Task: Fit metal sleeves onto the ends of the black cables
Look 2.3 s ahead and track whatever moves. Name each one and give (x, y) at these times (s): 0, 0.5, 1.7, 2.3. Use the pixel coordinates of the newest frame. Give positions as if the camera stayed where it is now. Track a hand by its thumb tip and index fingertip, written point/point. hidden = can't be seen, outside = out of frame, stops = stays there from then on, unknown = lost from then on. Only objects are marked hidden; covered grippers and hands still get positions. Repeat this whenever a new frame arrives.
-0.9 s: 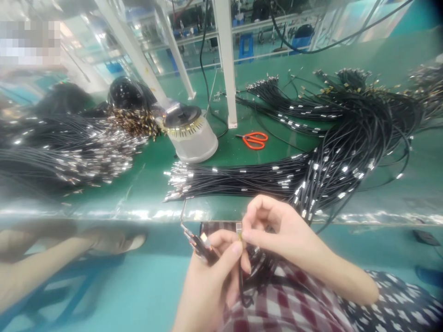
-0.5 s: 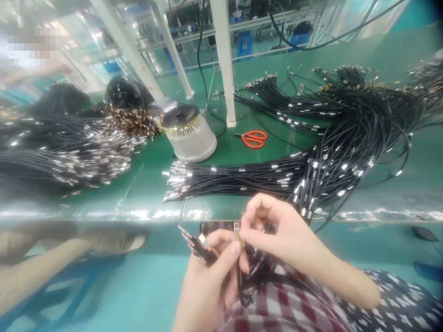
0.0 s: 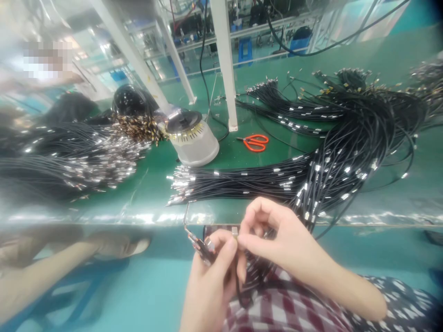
black cable with yellow and silver connector: (235, 240) (232, 241) (232, 241) (235, 249)
left hand: (234, 235)/(236, 260) (237, 243)/(231, 255) (239, 244)/(234, 251) (238, 252)/(234, 265)
right hand: (246, 241)/(250, 233) (242, 232)/(248, 225) (235, 235)/(253, 228) (232, 246)/(234, 222)

